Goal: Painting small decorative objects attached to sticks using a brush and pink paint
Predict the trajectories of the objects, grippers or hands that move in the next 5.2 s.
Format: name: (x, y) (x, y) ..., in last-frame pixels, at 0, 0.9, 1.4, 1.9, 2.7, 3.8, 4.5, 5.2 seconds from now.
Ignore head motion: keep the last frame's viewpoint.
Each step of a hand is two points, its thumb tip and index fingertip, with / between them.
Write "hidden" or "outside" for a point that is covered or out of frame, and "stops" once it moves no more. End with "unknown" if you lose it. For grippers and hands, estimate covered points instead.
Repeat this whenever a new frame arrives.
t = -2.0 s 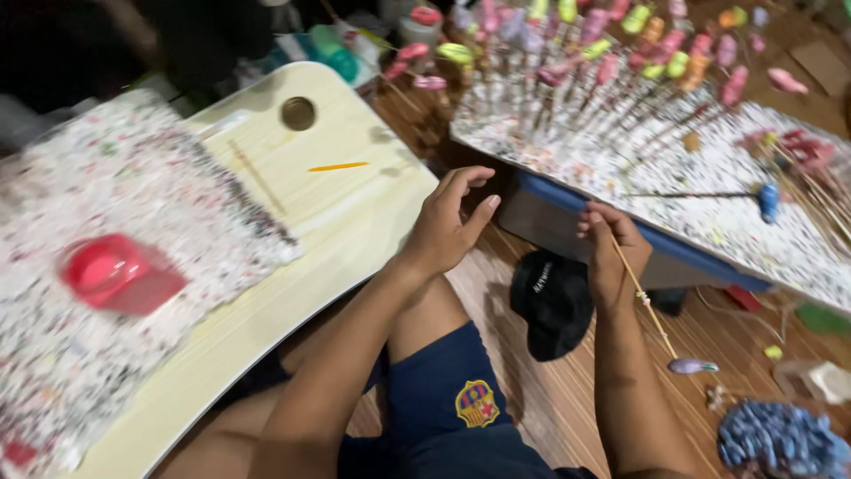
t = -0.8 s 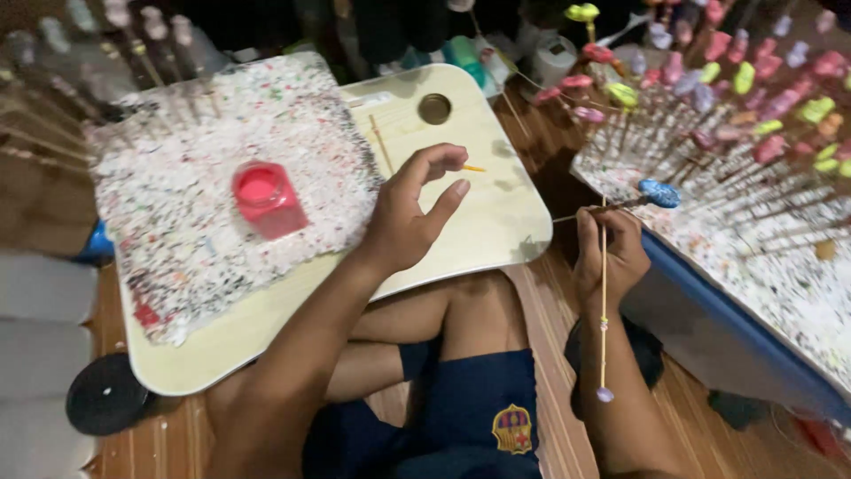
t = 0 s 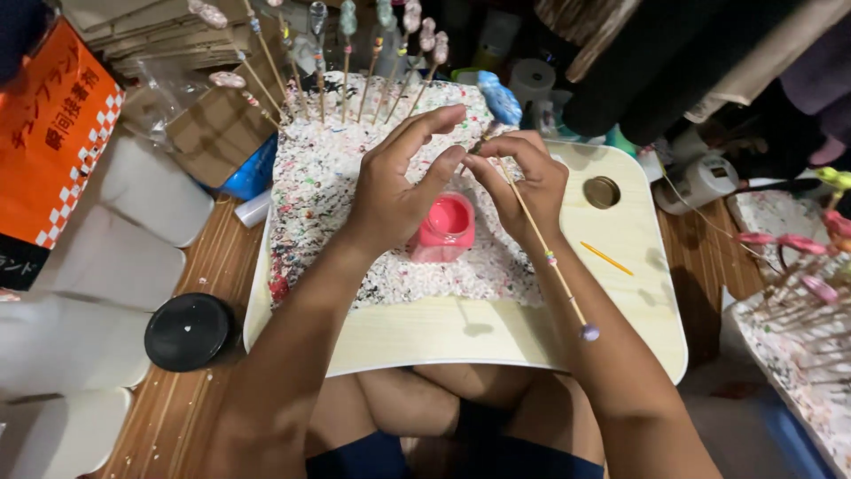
long beaded skewer with purple ornament: (548, 253) (624, 158) (590, 194) (563, 207) (617, 168) (605, 170) (600, 175) (597, 177)
dark stick with bright blue ornament: (487, 128) (382, 115) (409, 136) (406, 141) (407, 143) (425, 166) stops
left hand: (464, 154)/(462, 110) (400, 140)/(408, 121) (408, 150)/(423, 159) (404, 156)/(421, 154) (410, 160)/(425, 149) (432, 181)/(439, 169) (429, 180)/(439, 180) (426, 180)/(441, 179)
right hand: (465, 159)/(482, 154) (523, 179)/(486, 194) (489, 210)/(479, 210) (473, 211)/(465, 209) (527, 199)/(511, 198) (496, 156)/(489, 147) (481, 162)/(482, 150) (477, 175)/(475, 170)

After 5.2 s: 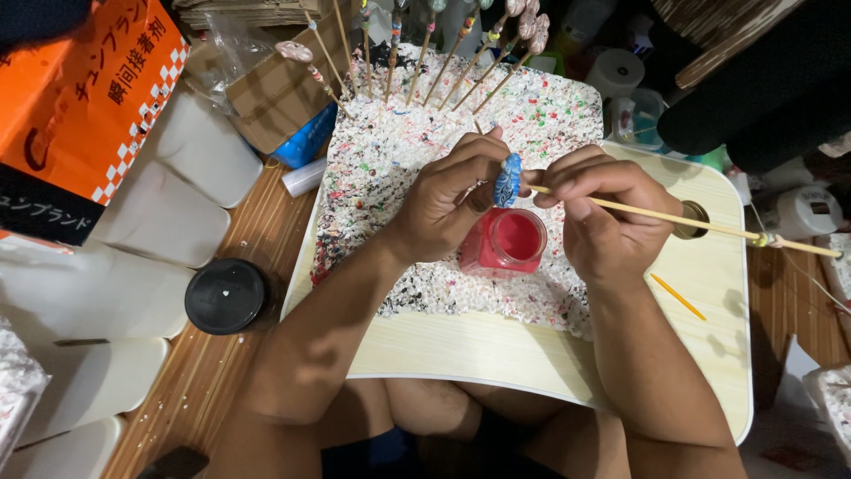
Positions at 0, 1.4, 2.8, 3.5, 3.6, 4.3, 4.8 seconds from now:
long beaded skewer with purple ornament: (738, 234) (668, 236) (765, 178) (755, 194) stops
dark stick with bright blue ornament: (504, 180) (503, 156) (510, 193) stops
left hand: (505, 194)/(521, 193) (494, 167)/(504, 178) (499, 185)/(518, 183) (497, 181)/(521, 182) (498, 183)/(525, 181) (492, 180)/(518, 190) (490, 180)/(519, 189)
right hand: (572, 201)/(570, 192) (551, 234)/(542, 233) (626, 193)/(600, 197) (572, 219)/(569, 212) (571, 221)/(566, 213) stops

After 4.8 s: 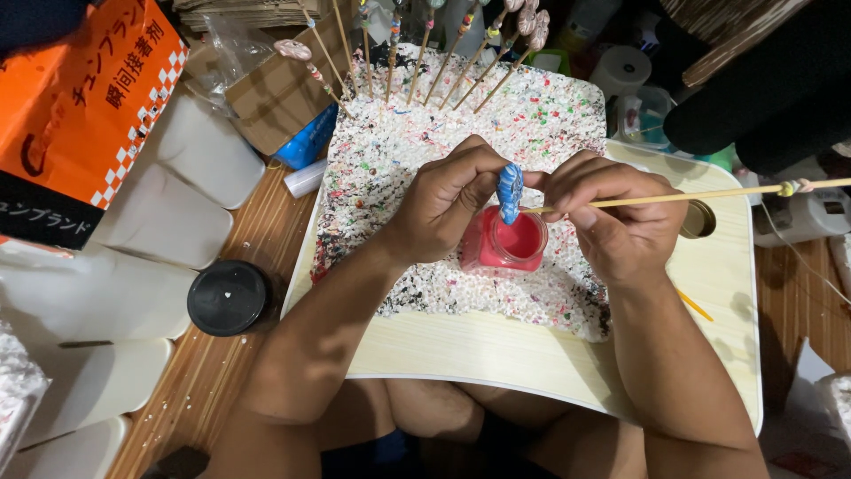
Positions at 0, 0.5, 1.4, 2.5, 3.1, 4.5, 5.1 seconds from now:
long beaded skewer with purple ornament: (761, 190) (763, 195) (589, 208) (595, 158) (568, 163) (563, 164) (550, 160)
dark stick with bright blue ornament: (508, 192) (509, 192) (502, 134) (578, 28) (566, 39) (559, 45) (542, 55)
left hand: (490, 176)/(519, 184) (495, 177)/(522, 186) (483, 146)/(487, 127) (482, 179)/(460, 141) stops
right hand: (567, 214)/(561, 210) (574, 207)/(568, 202) (492, 171)/(486, 155) (537, 76)/(535, 70) (514, 96)/(512, 91) (507, 98)/(503, 92) (494, 105)/(491, 103)

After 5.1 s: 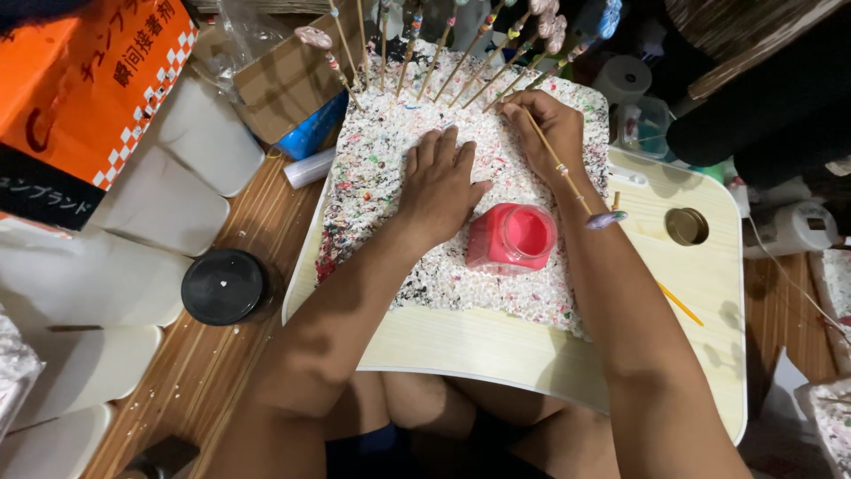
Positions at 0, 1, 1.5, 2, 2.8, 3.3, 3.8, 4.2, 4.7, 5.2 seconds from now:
long beaded skewer with purple ornament: (560, 166) (616, 138) (634, 131) (690, 218) outside outside outside outside outside (791, 416)
dark stick with pale blue ornament: hidden hidden hidden hidden outside outside outside outside outside (813, 244)
left hand: (488, 183)/(467, 144) (488, 183)/(470, 145) (490, 183)/(471, 145) (491, 185)/(477, 144) (599, 223)/(607, 181) outside outside outside (830, 450)/(848, 408) (637, 209)/(670, 172)
right hand: (508, 108)/(506, 107) (543, 115)/(534, 106) (549, 117)/(548, 119) (606, 170)/(589, 171) (779, 457)/(767, 438) outside outside outside (798, 420)/(825, 432) (658, 281)/(637, 251)

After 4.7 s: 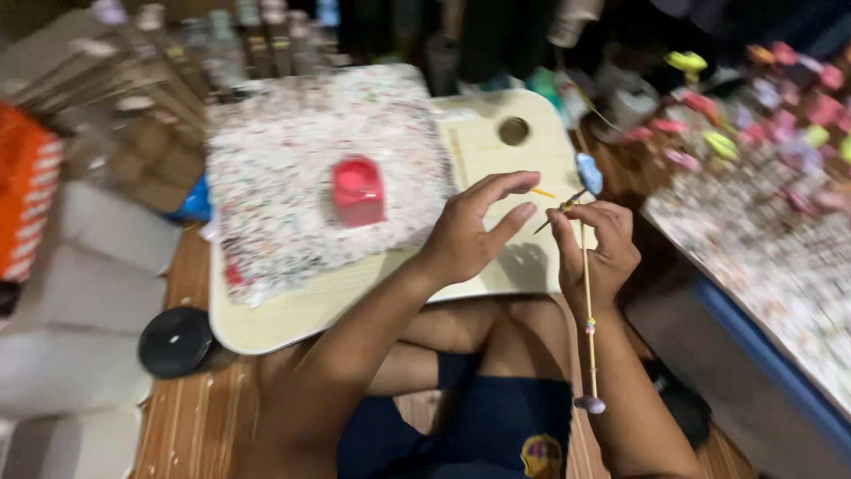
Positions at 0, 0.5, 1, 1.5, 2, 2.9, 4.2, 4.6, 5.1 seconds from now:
long beaded skewer with purple ornament: (589, 317) (524, 206) (456, 91) (451, 113) (422, 129) (414, 139) (414, 68) (431, 82) (428, 86)
dark stick with pale blue ornament: (569, 204) (138, 46) (224, 82) (233, 83) (218, 71) (224, 71) (227, 93) (236, 95) (244, 100)
left hand: (532, 209)/(536, 178) (258, 101)/(272, 71) (280, 111)/(299, 103) (287, 114)/(306, 110) (280, 111)/(304, 120) (284, 112)/(306, 119) (301, 131)/(308, 125) (304, 132)/(316, 133) (308, 134)/(320, 134)
right hand: (548, 211)/(567, 210) (365, 153)/(351, 142) (381, 127)/(366, 130) (377, 137)/(367, 145) (352, 152)/(343, 152) (342, 152)/(333, 151) (345, 81)/(333, 82) (342, 103)/(342, 97) (336, 109)/(337, 104)

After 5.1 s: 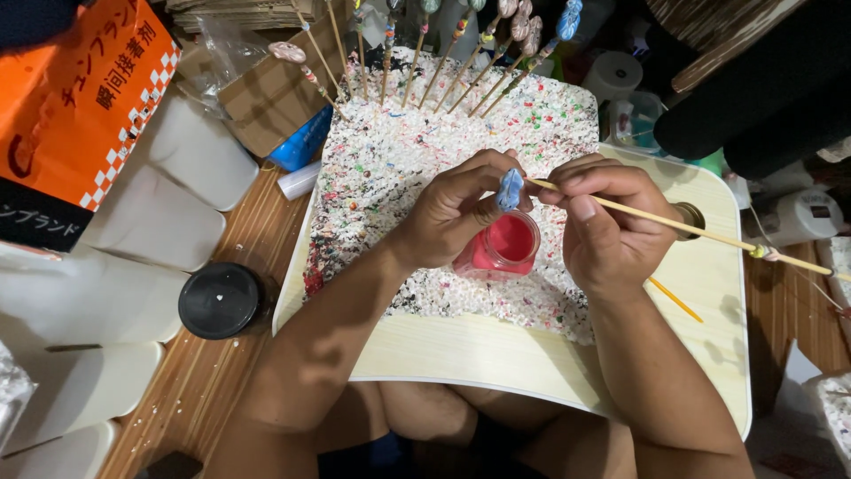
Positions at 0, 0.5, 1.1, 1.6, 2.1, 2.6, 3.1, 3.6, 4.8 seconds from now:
long beaded skewer with purple ornament: (745, 246) (744, 249) (747, 250) (688, 166) (647, 185) (734, 149) (706, 181) stops
dark stick with pale blue ornament: (508, 192) (509, 194) (507, 190) (477, 150) (486, 155) (492, 176) (488, 211) (486, 217) (487, 220)
left hand: (511, 204)/(521, 206) (508, 205)/(521, 208) (508, 201)/(525, 205) (479, 173)/(498, 163) (482, 176)/(505, 166) (481, 184)/(505, 172) (471, 207)/(506, 210) (472, 205)/(497, 221) (472, 206)/(497, 223)
right hand: (575, 200)/(572, 188) (572, 201)/(572, 194) (565, 218)/(560, 209) (564, 232)/(549, 233) (549, 235)/(531, 225) (641, 184)/(622, 204) (562, 226)/(557, 216) (548, 235)/(545, 230) (546, 227)/(543, 222)

